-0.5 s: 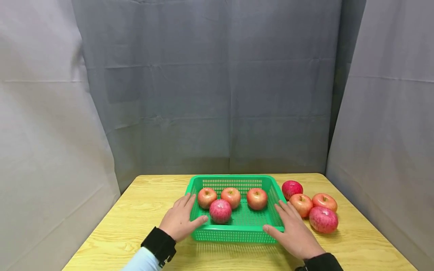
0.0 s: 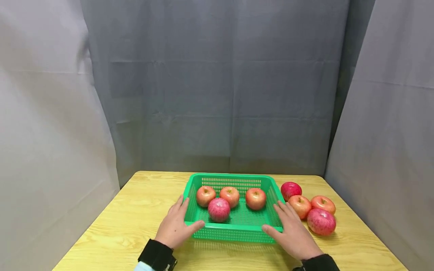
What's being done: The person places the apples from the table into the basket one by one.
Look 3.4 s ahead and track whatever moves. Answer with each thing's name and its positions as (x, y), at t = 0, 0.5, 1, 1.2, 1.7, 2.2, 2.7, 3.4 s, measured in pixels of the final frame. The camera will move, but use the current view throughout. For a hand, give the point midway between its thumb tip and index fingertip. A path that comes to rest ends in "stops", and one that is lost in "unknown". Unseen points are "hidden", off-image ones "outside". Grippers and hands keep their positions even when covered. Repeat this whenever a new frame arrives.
speckled pinkish-red apple: (321, 221) (321, 221) (321, 221) (321, 221) (317, 222) (318, 224) (304, 202) (267, 192)
right hand: (274, 211) (290, 203) (313, 212) (314, 217) (314, 217) (314, 217) (303, 193) (268, 186)

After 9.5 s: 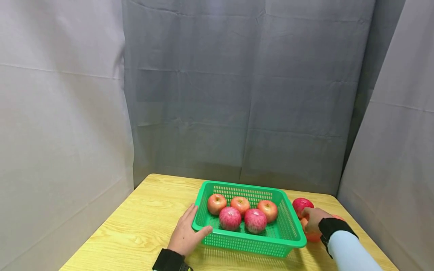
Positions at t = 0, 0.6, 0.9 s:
orange-red apple: (311, 229) (302, 202) (290, 197)
right hand: (308, 221) (299, 198) (286, 193)

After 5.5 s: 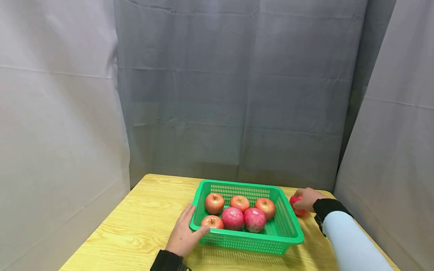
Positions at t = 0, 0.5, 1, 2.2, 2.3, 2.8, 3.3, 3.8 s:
orange-red apple: hidden (330, 223) (330, 223) (329, 225) (328, 224) (314, 208) (297, 198) hidden
right hand: (299, 200) (326, 209) (323, 211) (322, 216) (322, 215) (311, 204) (293, 194) unknown

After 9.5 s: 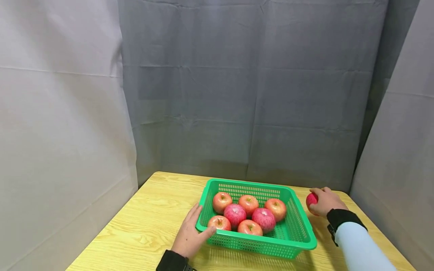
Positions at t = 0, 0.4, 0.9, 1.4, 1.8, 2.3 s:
dark red apple: (315, 202) (312, 192) (297, 197) (284, 219) (281, 227) hidden
right hand: (314, 197) (310, 189) (296, 193) (282, 216) (279, 225) unknown

